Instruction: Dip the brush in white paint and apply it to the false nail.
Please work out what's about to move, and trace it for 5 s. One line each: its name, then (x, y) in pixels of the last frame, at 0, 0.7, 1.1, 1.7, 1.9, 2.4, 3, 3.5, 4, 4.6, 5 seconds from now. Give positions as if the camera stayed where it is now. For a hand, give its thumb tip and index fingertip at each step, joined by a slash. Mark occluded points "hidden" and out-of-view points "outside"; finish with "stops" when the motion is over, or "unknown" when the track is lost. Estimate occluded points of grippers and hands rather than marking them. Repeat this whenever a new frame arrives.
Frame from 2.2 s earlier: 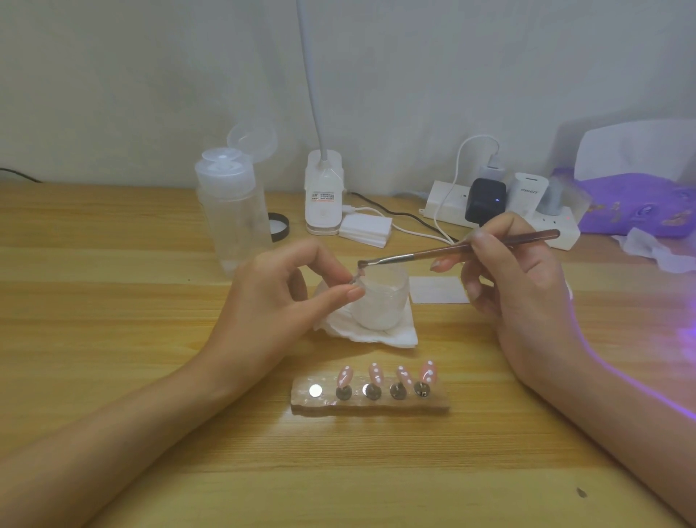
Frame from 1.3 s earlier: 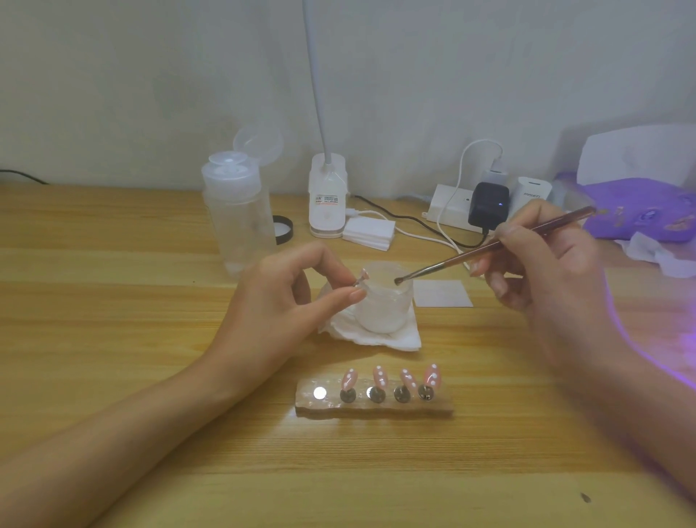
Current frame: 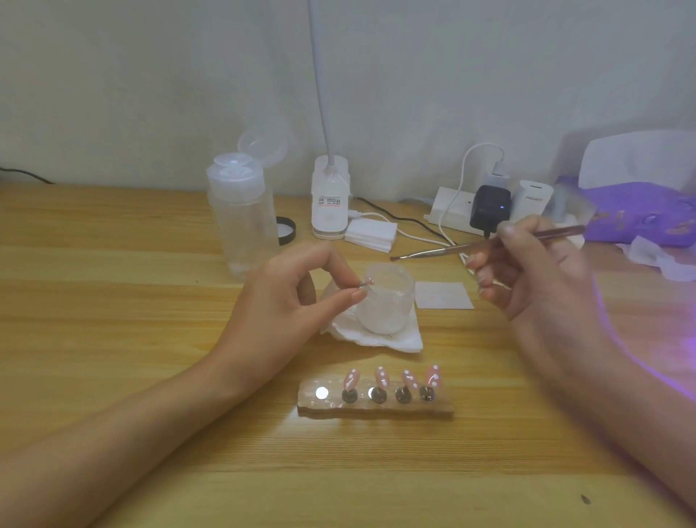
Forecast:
brown-handled nail brush: (487, 244) (471, 260) (460, 263) (468, 259) (459, 264) (467, 259) (463, 266) (465, 265) (474, 264) (479, 266) (479, 266)
pink dotted false nail on metal stand: (365, 283) (363, 280) (364, 284) (364, 283) (364, 280) (365, 281) (364, 282) (365, 281) (328, 232) (323, 370) (322, 376)
left hand: (365, 292)/(350, 294) (351, 290)/(346, 289) (358, 296)/(349, 294) (356, 292)/(349, 295) (356, 291)/(347, 295) (358, 291)/(349, 296) (365, 292)/(353, 295) (364, 292)/(353, 296) (325, 243)/(322, 241) (328, 391)/(330, 381) (334, 401)/(332, 388)
right hand: (498, 221)/(513, 245) (485, 240)/(493, 258) (471, 242)/(479, 261) (478, 240)/(487, 257) (469, 243)/(476, 264) (479, 240)/(487, 259) (472, 243)/(484, 261) (477, 243)/(487, 261) (484, 244)/(499, 260) (493, 247)/(502, 263) (489, 247)/(501, 262)

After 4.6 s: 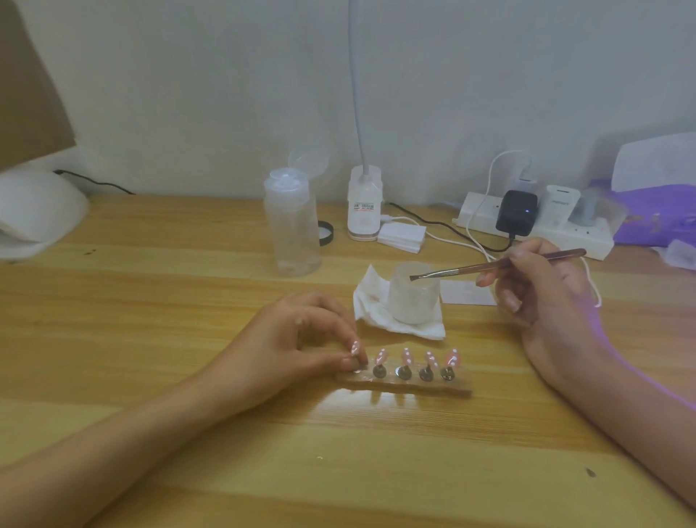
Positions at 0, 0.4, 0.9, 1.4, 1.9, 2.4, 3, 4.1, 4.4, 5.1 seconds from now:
brown-handled nail brush: (498, 265) (499, 265) (500, 265) (524, 238) (478, 253) (481, 254) (491, 257) stops
pink dotted false nail on metal stand: (381, 363) (381, 363) (381, 359) (381, 284) (382, 256) (384, 257) (395, 273) stops
left hand: (361, 367)/(363, 359) (366, 375)/(365, 364) (389, 373)/(391, 370) (388, 287)/(389, 287) (382, 263)/(386, 266) (383, 263)/(389, 261) (388, 279)/(377, 281) (387, 283)/(379, 281) (386, 283)/(379, 282) (391, 289)/(381, 289)
right hand: (511, 247)/(518, 262) (509, 248)/(518, 261) (511, 247)/(521, 263) (529, 221)/(534, 237) (464, 245)/(472, 260) (474, 240)/(481, 257) (505, 240)/(507, 256) (494, 237)/(501, 258) (496, 241)/(498, 259) (505, 241)/(508, 259)

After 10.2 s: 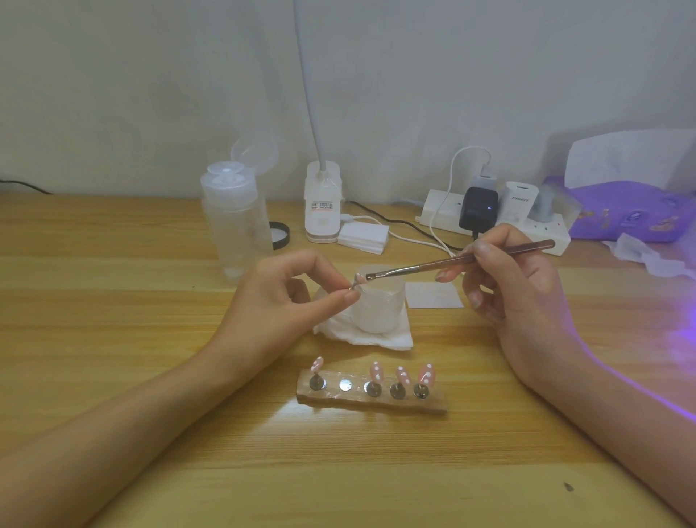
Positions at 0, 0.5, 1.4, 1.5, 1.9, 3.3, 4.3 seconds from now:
pink dotted false nail on metal stand: (358, 281) (362, 289) (344, 375) (343, 375) (335, 383) (352, 387) (352, 387)
pink dotted false nail on metal stand: (375, 379) (375, 379) (375, 379) (375, 379) (375, 379) (386, 386) (343, 235)
rectangular magnetic nail holder base: (372, 392) (372, 392) (370, 393) (368, 393) (360, 395) (382, 402) (377, 401)
left hand: (357, 292)/(344, 295) (372, 302)/(363, 294) (354, 390)/(354, 388) (348, 396)/(351, 389) (355, 403)/(345, 394) (389, 401)/(388, 400) (349, 247)/(349, 248)

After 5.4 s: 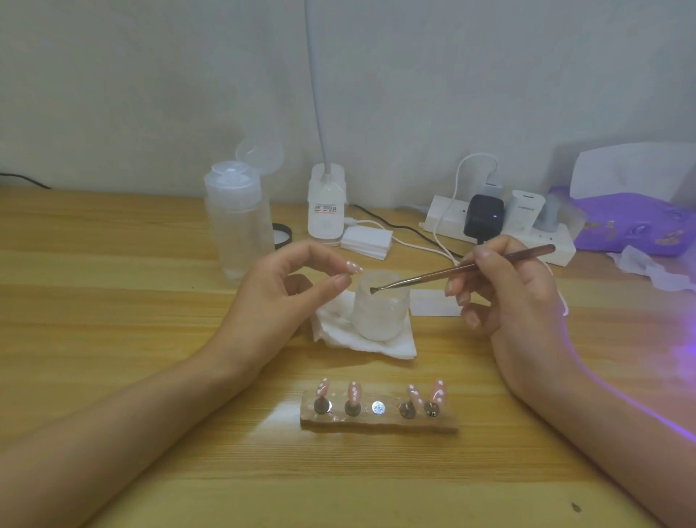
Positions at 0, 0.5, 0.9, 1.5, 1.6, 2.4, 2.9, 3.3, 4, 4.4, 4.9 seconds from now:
pink dotted false nail on metal stand: (352, 269) (360, 279) (364, 285) stops
left hand: (350, 278)/(348, 277) (352, 284)/(354, 285) (355, 290)/(351, 292) (354, 293)/(349, 296) (354, 293)/(349, 295) (354, 296)/(350, 295) (353, 295)/(348, 296) (355, 297)/(344, 298) (357, 295)/(346, 301) (366, 299)/(348, 302) (365, 299)/(347, 305)

